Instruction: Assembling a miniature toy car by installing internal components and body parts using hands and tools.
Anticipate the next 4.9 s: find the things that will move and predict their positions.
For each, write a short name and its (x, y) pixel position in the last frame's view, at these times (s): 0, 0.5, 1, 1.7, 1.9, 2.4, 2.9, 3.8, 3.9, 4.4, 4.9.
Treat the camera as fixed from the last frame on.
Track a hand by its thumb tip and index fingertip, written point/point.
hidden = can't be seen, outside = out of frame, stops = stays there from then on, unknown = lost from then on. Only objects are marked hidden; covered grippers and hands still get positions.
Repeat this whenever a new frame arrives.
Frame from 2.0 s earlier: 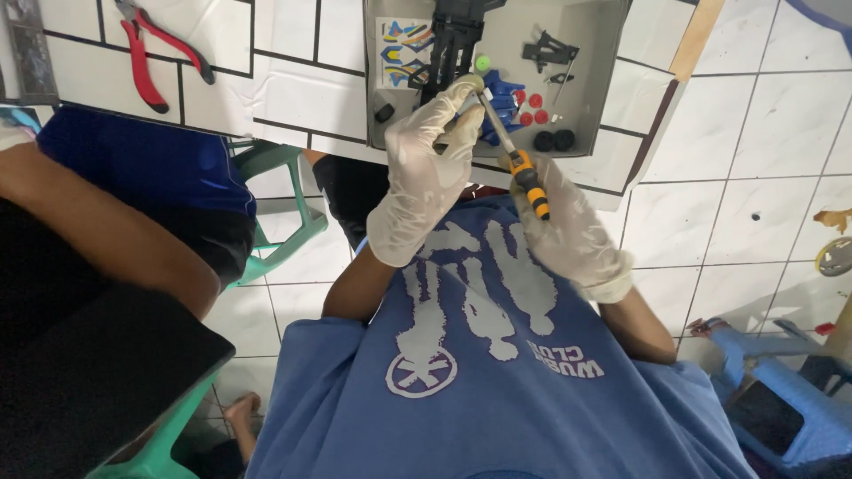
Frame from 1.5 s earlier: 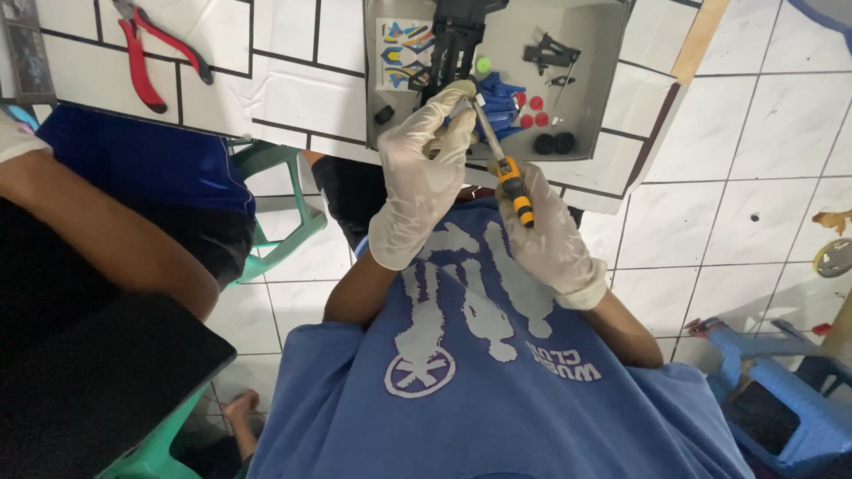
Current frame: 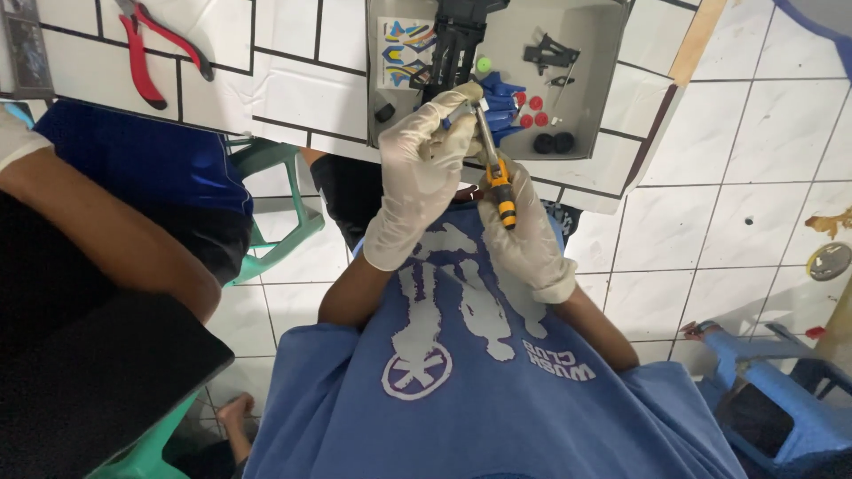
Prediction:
yellow and black pliers: (498, 174) (498, 174) (507, 182) (513, 182) (513, 180) (521, 184) (514, 192) (509, 191) (505, 187) (490, 191) (533, 191)
small silver motor: (459, 114) (461, 114) (460, 128) (468, 143) (467, 141) (466, 152) (468, 164) (466, 139) (466, 132) (467, 133) (444, 121)
left hand: (456, 120)/(467, 94) (455, 120)/(467, 89) (486, 131)/(477, 104) (487, 149)/(486, 119) (482, 145)/(478, 119) (467, 157)/(485, 158) (464, 155)/(487, 185) (471, 140)/(482, 136) (471, 132)/(474, 120) (481, 131)/(467, 113) (456, 118)/(445, 101)
right hand: (499, 190)/(496, 164) (486, 197)/(493, 162) (498, 210)/(500, 174) (508, 204)/(502, 188) (511, 205)/(506, 189) (523, 209)/(521, 169) (535, 223)/(512, 194) (520, 220)/(501, 190) (515, 219)/(499, 186) (488, 215)/(486, 194) (517, 242)/(498, 196)

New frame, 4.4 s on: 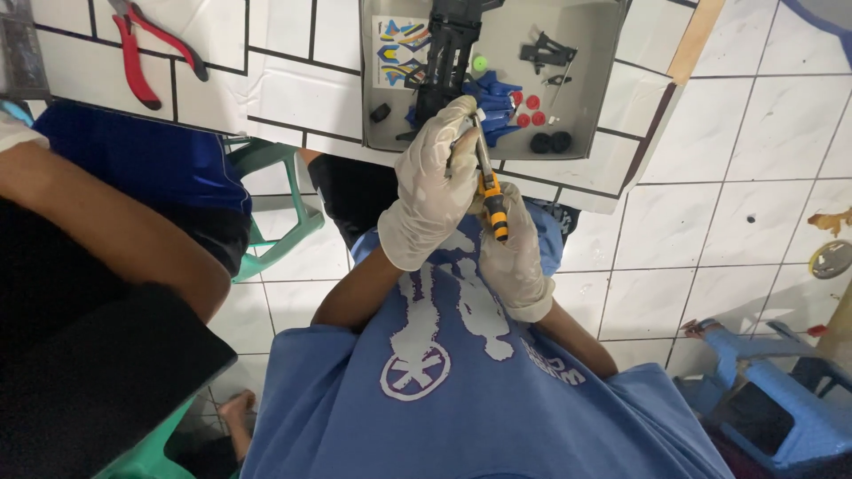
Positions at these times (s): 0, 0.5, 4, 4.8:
yellow and black pliers: (490, 188) (533, 188) outside outside
small silver motor: (465, 129) (441, 117) hidden hidden
grey box with blue car parts: (491, 76) (491, 76) outside hidden
left hand: (479, 127)/(465, 109) (454, 114)/(442, 97) (497, 31)/(448, 2) outside
right hand: (488, 212)/(486, 191) (516, 239)/(497, 193) unknown

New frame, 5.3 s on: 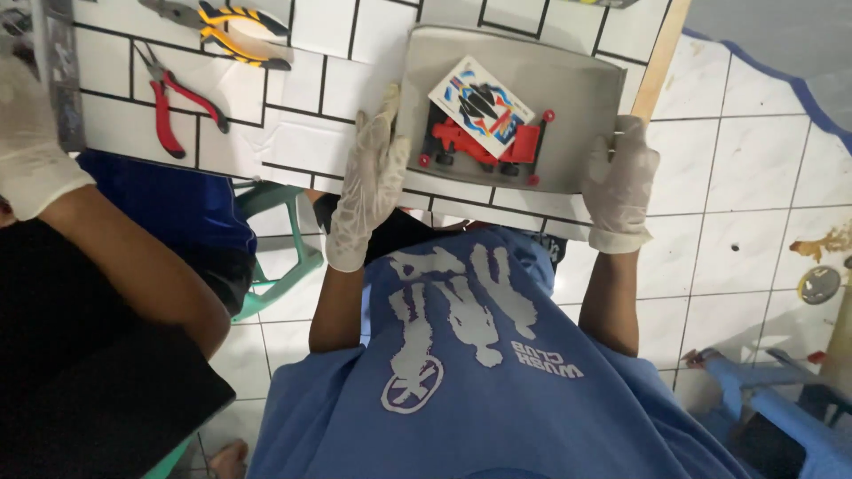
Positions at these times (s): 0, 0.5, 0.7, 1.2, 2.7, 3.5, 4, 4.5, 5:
white sticker sheet with red, blue and black decals: (481, 105) (466, 102) (527, 72) (569, 88) (500, 107) stops
red toy car body shell: (482, 141) (457, 145) (457, 145) (486, 153) (482, 143) (481, 147) (511, 145) (496, 144) (496, 135)
black toy car chassis: (477, 152) (444, 157) (444, 157) (492, 167) (482, 155) (482, 156) (515, 153) (504, 155) (448, 135)
small red rear spoiler: (526, 144) (522, 144) (521, 145) (515, 140) (523, 131) (512, 136) (493, 141) (495, 138) (497, 122)
left hand: (400, 142)/(391, 114) (440, 165)/(390, 111) (459, 158)/(419, 98) (470, 131)/(487, 93) (459, 117)/(475, 71) (476, 129)/(492, 105) (483, 188)/(490, 120) (482, 181)/(492, 113) (488, 168)/(485, 89)
right hand: (610, 140)/(615, 126) (473, 128)/(487, 100) (536, 112)/(552, 47) (581, 111)/(601, 67) (503, 158)/(515, 104) (508, 161)/(517, 102) (506, 159)/(513, 129) (507, 144)/(511, 138) (536, 134)/(536, 122)

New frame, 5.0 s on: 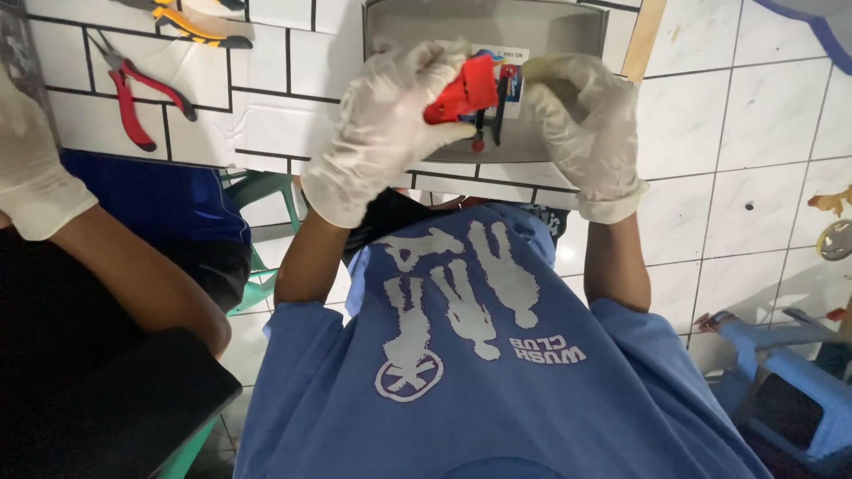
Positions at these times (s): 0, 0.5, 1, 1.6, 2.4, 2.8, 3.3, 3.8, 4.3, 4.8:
red toy car body shell: (462, 90) (480, 91) (493, 99) (494, 92) (491, 119) (468, 197) (460, 323) (458, 320) (462, 271) (453, 228)
small red rear spoiler: (481, 81) (498, 71) (528, 78) (520, 92) (517, 120) (509, 203) (483, 321) (484, 316) (484, 263) (468, 213)
left hand: (476, 133)/(465, 45) (495, 103)/(475, 48) (503, 115)/(507, 59) (492, 106)/(480, 68) (470, 127)/(476, 102) (504, 243)/(487, 150) (492, 319)/(481, 299) (459, 311)/(452, 323) (491, 279)/(462, 258) (475, 257)/(463, 209)
right hand: (520, 90)/(523, 77) (506, 73)/(511, 82) (530, 97)/(534, 79) (492, 111)/(505, 71) (487, 133)/(504, 101) (475, 216)/(485, 184) (464, 342)/(466, 316) (463, 335)/(466, 311) (500, 271)/(496, 253) (469, 220)/(480, 242)

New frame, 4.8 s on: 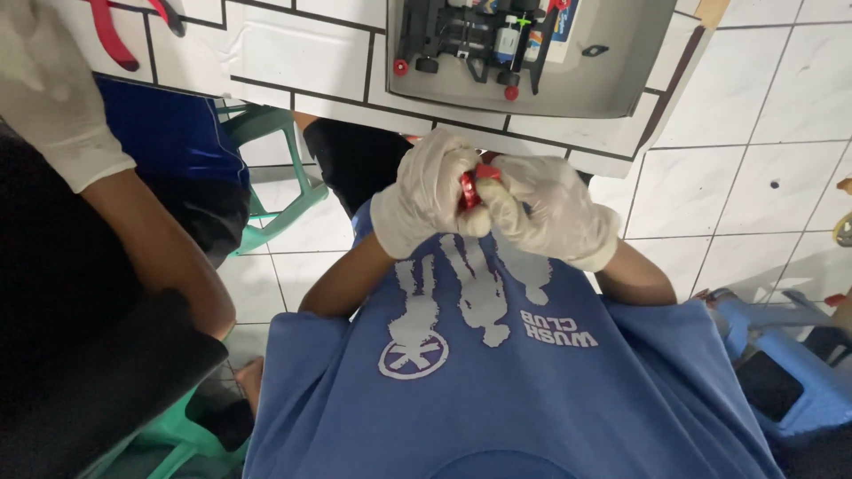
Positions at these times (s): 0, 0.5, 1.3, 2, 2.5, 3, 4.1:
red toy car body shell: (469, 190) (469, 189) (395, 148) outside outside outside outside
black toy car chassis: (471, 35) (471, 35) (471, 35) (491, 21) (492, 24) (475, 41) (451, 68)
small red rear spoiler: (487, 174) (495, 174) (617, 54) (563, 55) (563, 55) (563, 55) hidden
left hand: (491, 224)/(481, 169) (488, 204)/(479, 168) (423, 162)/(432, 119) (508, 38)/outside (497, 52)/outside (484, 102)/outside (429, 27)/(388, 12)
right hand: (489, 184)/(498, 209) (489, 186)/(490, 206) (589, 73)/(614, 82) (608, 12)/outside (573, 5)/(631, 2) outside (495, 21)/(489, 1)

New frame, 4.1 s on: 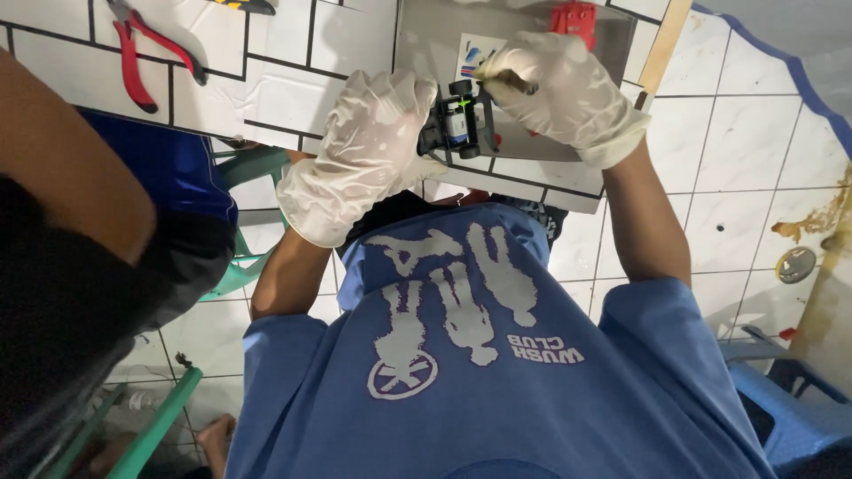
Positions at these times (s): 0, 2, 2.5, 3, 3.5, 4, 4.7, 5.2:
black toy car chassis: (446, 122) (428, 45) (430, 50) (428, 30) (427, 20) (418, 40) (440, 74) (324, 45)
left hand: (426, 90)/(391, 78) (366, 117)/(417, 35) (367, 125)/(415, 48) (414, 43)/(398, 11) (372, 65)/(376, 10) (384, 108)/(360, 5) (466, 111)/(441, 84) (369, 76)/(346, 60)
right hand: (484, 87)/(479, 72) (510, 107)/(504, 83) (481, 81)/(480, 82) (454, 113)/(463, 126) (472, 106)/(474, 76) (487, 113)/(478, 71) (466, 133)/(475, 124) (559, 107)/(565, 79)

